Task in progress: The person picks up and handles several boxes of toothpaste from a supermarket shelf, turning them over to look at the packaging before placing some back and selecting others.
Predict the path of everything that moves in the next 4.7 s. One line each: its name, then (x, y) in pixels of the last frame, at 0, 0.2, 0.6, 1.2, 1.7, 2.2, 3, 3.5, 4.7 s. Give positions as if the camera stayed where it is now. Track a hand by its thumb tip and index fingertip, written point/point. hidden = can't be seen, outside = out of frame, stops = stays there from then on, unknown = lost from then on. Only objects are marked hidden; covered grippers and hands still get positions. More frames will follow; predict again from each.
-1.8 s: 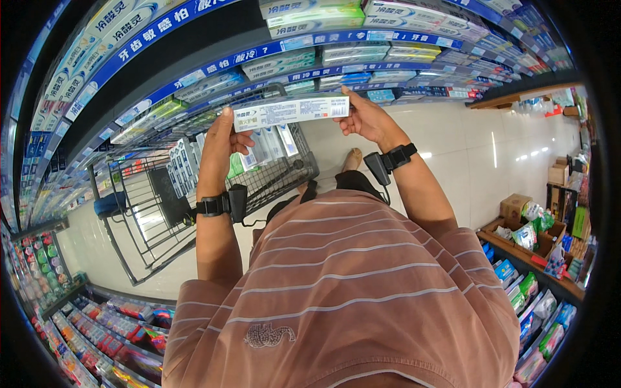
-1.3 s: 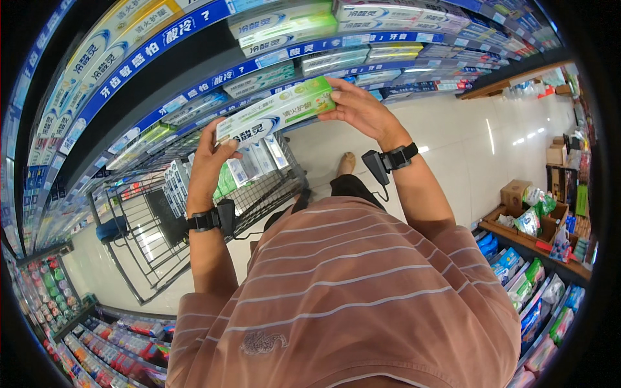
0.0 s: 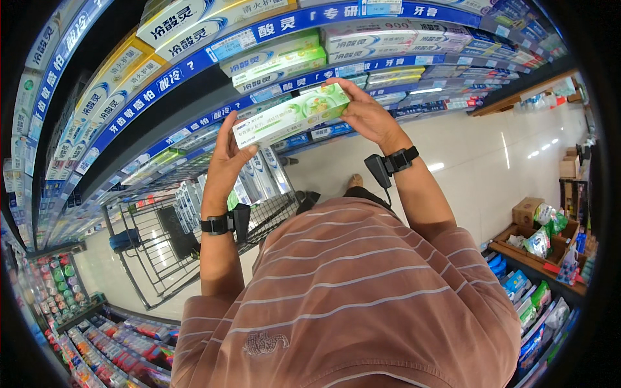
white and lime-green toothpaste box: (291, 115) (292, 110) (287, 105) (272, 75) (273, 61) (277, 57) stops
left hand: (258, 145)/(237, 110) (257, 142)/(236, 106) (250, 131)/(231, 104) (227, 82)/(226, 80) (232, 70)/(233, 79) (235, 68)/(221, 82) (227, 62)/(230, 75) (187, 186)/(189, 187) (244, 196)/(248, 202)
right hand: (344, 107)/(327, 80) (344, 106)/(329, 75) (335, 100)/(323, 71) (317, 65)/(314, 54) (314, 59)/(314, 49) (317, 60)/(323, 53) (319, 64)/(325, 55) (333, 119)/(328, 117) (311, 180)/(309, 183)

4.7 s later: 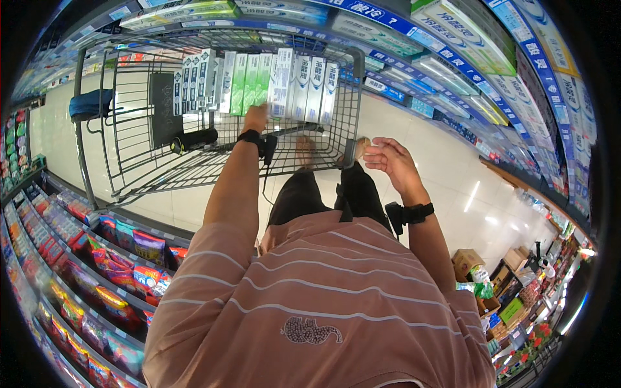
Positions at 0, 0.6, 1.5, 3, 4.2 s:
bright green toothpaste box: (263, 81) (263, 81) (264, 81) (258, 80) (337, 67)
left hand: (268, 100)/(265, 108) (253, 107)/(259, 111) (262, 104)/(253, 110) (254, 95)/(244, 96) (286, 110)/(297, 94)
right hand: (383, 141)/(373, 139) (381, 144)/(374, 144) (381, 144)/(373, 144) (374, 144)/(367, 144) (345, 65)/(332, 52)

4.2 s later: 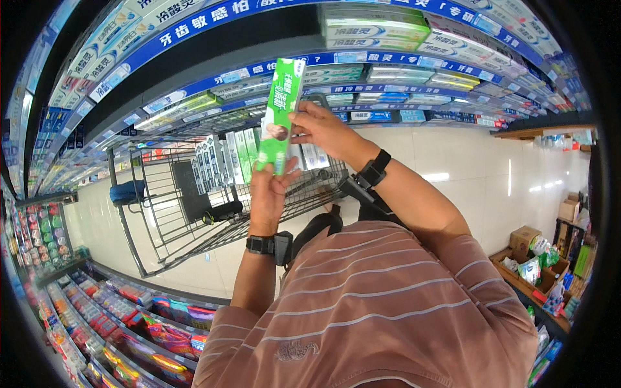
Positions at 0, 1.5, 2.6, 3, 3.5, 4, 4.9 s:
bright green toothpaste box: (280, 116) (295, 131) (257, 149) (254, 144) (245, 146) (237, 154) (237, 154)
white, blue and pink toothpaste box: (272, 142) (272, 142) (272, 142) (272, 142) (272, 142) (272, 142) (286, 136)
left hand: (267, 162)/(274, 148) (307, 165)/(308, 153) (267, 168)/(257, 171) (266, 165)/(250, 166) (250, 168)/(236, 168) (266, 154)/(246, 153) (292, 151)/(300, 147)
right hand: (292, 112)/(285, 107) (305, 121)/(295, 115) (348, 147)/(339, 149) (349, 150)/(339, 152) (352, 154)/(342, 156) (353, 156)/(344, 157) (325, 148)/(321, 143)

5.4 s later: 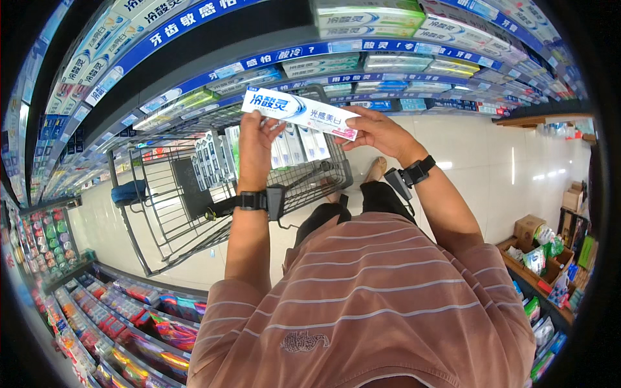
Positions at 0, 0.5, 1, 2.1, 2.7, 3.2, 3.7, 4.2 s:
white, blue and pink toothpaste box: (301, 113) (309, 108) (308, 106) (324, 112) (391, 106) (405, 109) (407, 111) hidden
left hand: (254, 112)/(264, 103) (258, 108)/(257, 92) (256, 120)/(251, 104) (272, 144)/(279, 138) (311, 38)/(282, 26) (328, 27)/(313, 17) (321, 25)/(307, 18) (324, 23)/(311, 21)
right hand: (349, 118)/(337, 109) (366, 112)/(350, 96) (363, 112)/(353, 92) (377, 108)/(367, 101) (437, 115)/(425, 106) (449, 118)/(438, 109) (451, 119)/(439, 111) unknown

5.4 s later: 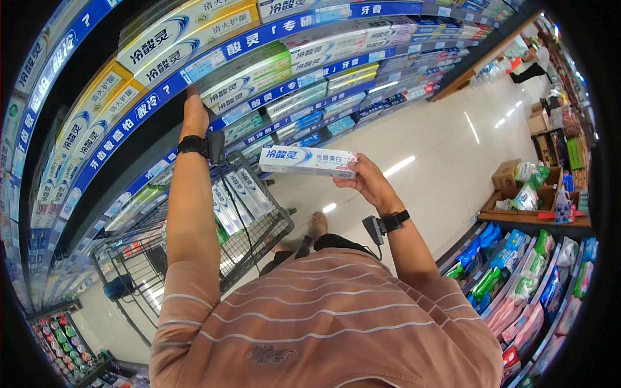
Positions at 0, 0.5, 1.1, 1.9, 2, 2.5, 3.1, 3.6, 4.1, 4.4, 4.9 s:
white, blue and pink toothpaste box: (308, 161) (291, 161) (266, 162) (287, 153) (287, 153) (291, 153) (289, 155) (289, 153) (291, 153) (291, 153) (290, 160)
left hand: (190, 75)/(205, 79) (176, 129)/(181, 123) (200, 199)/(208, 195) (240, 178)/(232, 167) (241, 179)/(233, 167) (242, 180)/(235, 170) (241, 183)/(236, 171) (240, 183)/(233, 172) (242, 181)/(236, 170) (244, 181)/(237, 171) (244, 185)/(241, 175)
right hand: (351, 160)/(344, 154) (334, 156)/(330, 150) (309, 149)/(301, 143) (335, 137)/(318, 118) (334, 137)/(318, 117) (339, 137)/(323, 120) (339, 139)/(321, 119) (341, 136)/(322, 119) (340, 138)/(324, 118) (340, 138)/(324, 119) (338, 143)/(323, 126)

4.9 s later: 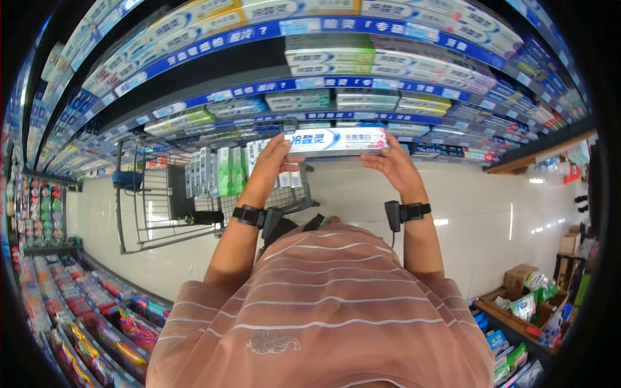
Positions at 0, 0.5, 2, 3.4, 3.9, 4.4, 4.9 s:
white, blue and pink toothpaste box: (336, 141) (307, 148) (328, 123) (250, 148) (244, 147) (233, 147) (214, 148)
left hand: (287, 139)/(288, 133) (258, 143)/(261, 140) (231, 136)/(227, 133) (185, 115)/(176, 110) (186, 114)/(177, 109) (185, 124)/(195, 119) (183, 149)/(192, 137)
right hand: (383, 146)/(377, 127) (355, 153)/(352, 135) (364, 141)/(363, 127) (280, 157)/(283, 140) (272, 154)/(276, 137) (262, 152)/(265, 135) (248, 145)/(249, 133)

